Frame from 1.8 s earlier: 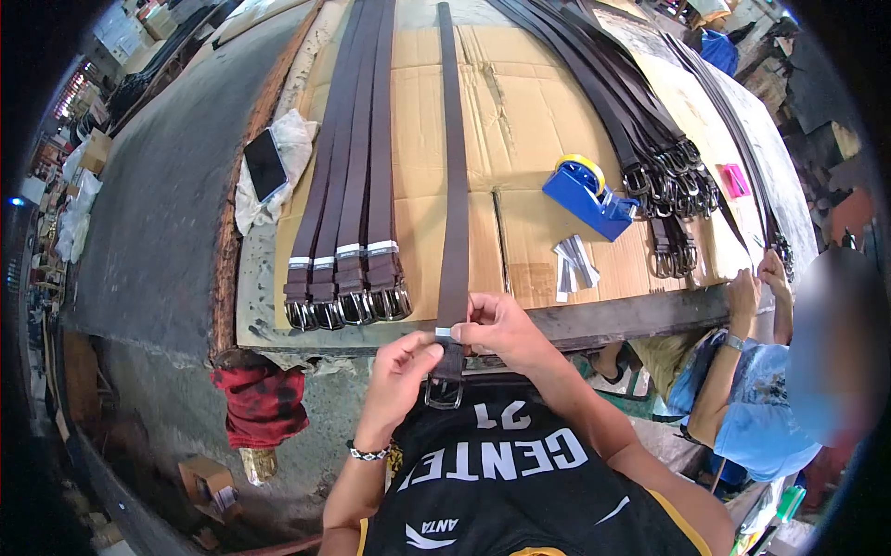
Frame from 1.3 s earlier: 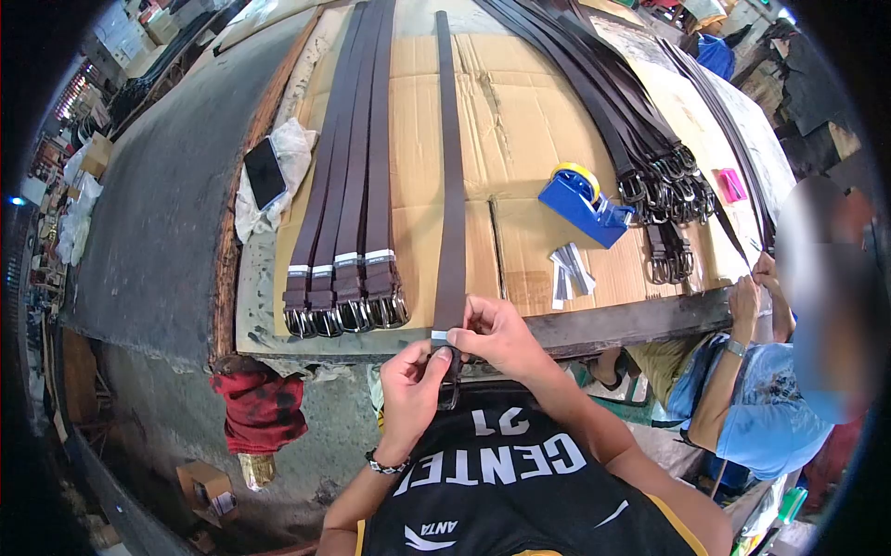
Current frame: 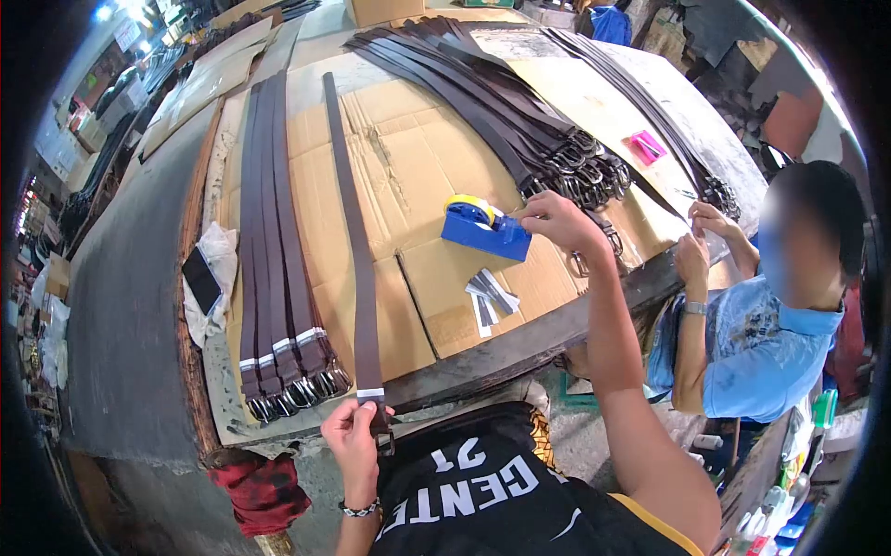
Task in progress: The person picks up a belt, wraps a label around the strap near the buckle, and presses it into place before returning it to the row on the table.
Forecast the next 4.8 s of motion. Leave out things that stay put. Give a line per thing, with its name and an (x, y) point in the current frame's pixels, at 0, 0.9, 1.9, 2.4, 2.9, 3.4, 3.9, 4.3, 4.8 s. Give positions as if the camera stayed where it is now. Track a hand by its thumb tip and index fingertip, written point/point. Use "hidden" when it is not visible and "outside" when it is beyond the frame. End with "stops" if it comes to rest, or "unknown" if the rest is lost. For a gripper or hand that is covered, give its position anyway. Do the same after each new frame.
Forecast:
dark brown leather belt with metal buckle: (361, 250) (362, 250) (362, 251) (353, 262) (344, 273) stops
small piece of clear tape: hidden (528, 221) (531, 221) (469, 338) (374, 391) hidden hidden hidden hidden
left hand: (367, 403)/(376, 413) (368, 404)/(376, 413) (371, 405)/(379, 413) (378, 398)/(387, 403) (382, 396)/(386, 402) (383, 397)/(384, 399) (389, 400)/(383, 398) stops
right hand: (526, 225)/(522, 218) (536, 222)/(532, 223) (540, 230)/(537, 236) (470, 334)/(468, 333) (383, 393)/(381, 389) (385, 395)/(365, 348) (385, 393)/(366, 356) (387, 392)/(372, 355) (390, 390)/(375, 357)

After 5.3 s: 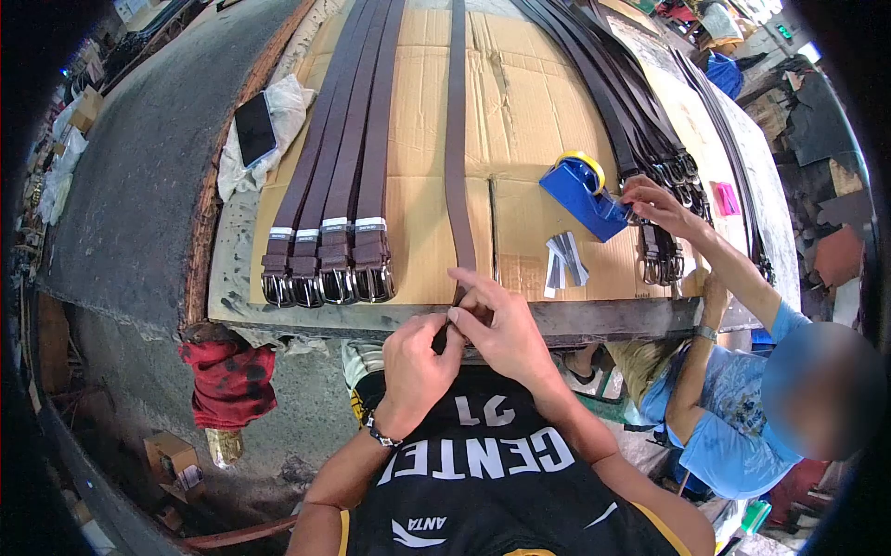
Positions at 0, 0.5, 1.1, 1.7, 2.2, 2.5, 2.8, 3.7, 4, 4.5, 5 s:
white and grey paper label: hidden hidden (443, 312) (442, 314) (442, 315) (439, 317) (441, 325) (458, 313) (467, 313) (465, 311) (457, 313)
left hand: (456, 327)/(449, 321) (455, 325)/(448, 321) (445, 324)/(442, 341) (449, 324)/(439, 344) (433, 312)/(451, 331) (423, 309)/(441, 314) (431, 316)/(446, 322) (443, 304)/(447, 312) (454, 307)/(454, 315) (450, 305)/(449, 313) (448, 315)/(447, 315)
right hand: (457, 315)/(456, 274) (458, 313)/(469, 259) (460, 317)/(464, 255) (452, 316)/(464, 255) (451, 317)/(462, 256) (450, 320)/(459, 259) (452, 326)/(459, 263) (470, 318)/(473, 315) (462, 314)/(468, 321) (462, 314)/(461, 319) (465, 312)/(469, 324)

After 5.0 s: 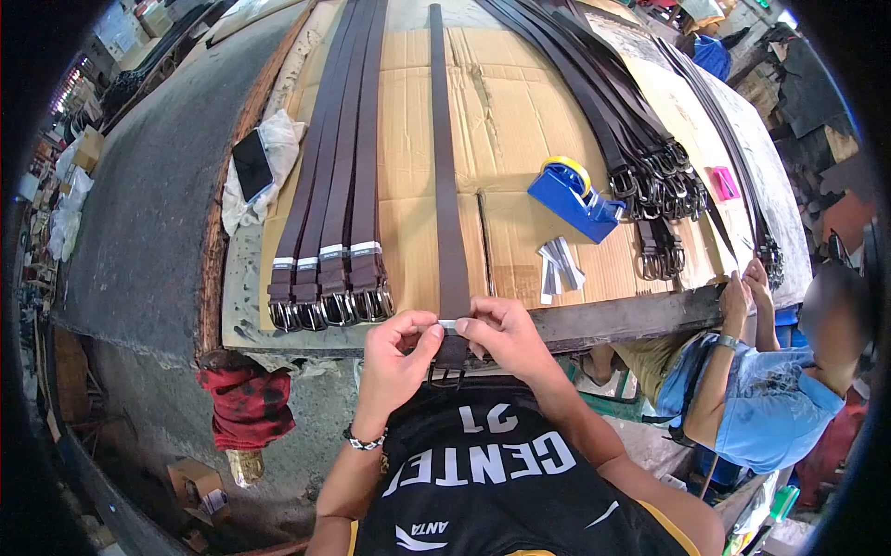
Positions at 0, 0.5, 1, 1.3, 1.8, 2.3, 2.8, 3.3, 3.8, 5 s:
dark brown leather belt with metal buckle: (447, 193) (451, 194) (452, 192) (453, 191) (450, 193) (444, 187) (441, 184) (429, 183) (378, 176) (258, 175)
white and grey paper label: (448, 325) (456, 322) (457, 321) (455, 320) (459, 323) (454, 321) (451, 318) (432, 329) (393, 374) (294, 373)
left hand: (439, 328)/(439, 328) (450, 323)/(442, 327) (449, 320)/(444, 326) (441, 317)/(444, 325) (451, 322)/(446, 332) (439, 321)/(439, 329) (421, 308)/(439, 328) (421, 354)/(427, 366) (391, 426)/(358, 422) (295, 411)/(284, 410)
right hand: (457, 324)/(462, 335) (463, 324)/(469, 333) (460, 324)/(472, 334) (466, 319)/(475, 328) (458, 322)/(463, 327) (461, 323)/(467, 333) (463, 319)/(461, 330) (462, 295)/(442, 285) (409, 106)/(392, 112) (286, 34)/(291, 44)

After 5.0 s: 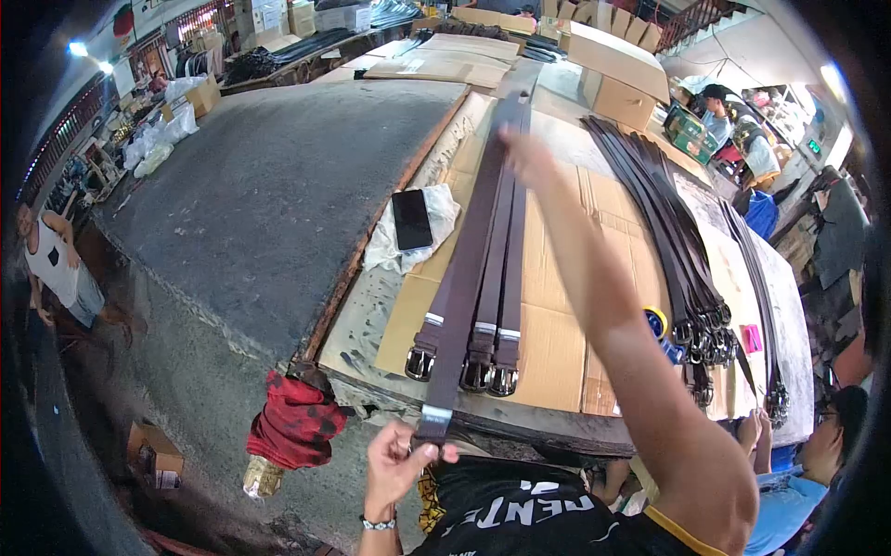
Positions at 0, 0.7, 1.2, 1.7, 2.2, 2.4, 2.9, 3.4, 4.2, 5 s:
dark brown leather belt with metal buckle: (475, 243) (471, 263) (470, 289) (516, 310) (496, 318) (472, 287) (474, 238) (484, 219) (491, 211) (492, 212)
white and grey paper label: (436, 414) (414, 448) (364, 502) (376, 508) (362, 503) (356, 501) (453, 364) (468, 306) (461, 302) (451, 303)
left hand: (433, 446)/(417, 444) (412, 459)/(414, 453) (350, 503)/(346, 500) (361, 517)/(367, 502) (334, 509)/(348, 502) (342, 491)/(358, 486) (452, 357)/(462, 354) (463, 302)/(469, 299) (456, 297)/(458, 293) (444, 296)/(451, 299)
right hand: (501, 130)/(500, 140) (489, 224)/(488, 225) (483, 257)/(485, 253) (528, 275)/(527, 270) (508, 294)/(503, 290) (491, 250)/(486, 250) (484, 203)/(495, 198) (566, 339)/(564, 333) (568, 367)/(567, 363) (566, 369)/(566, 365)

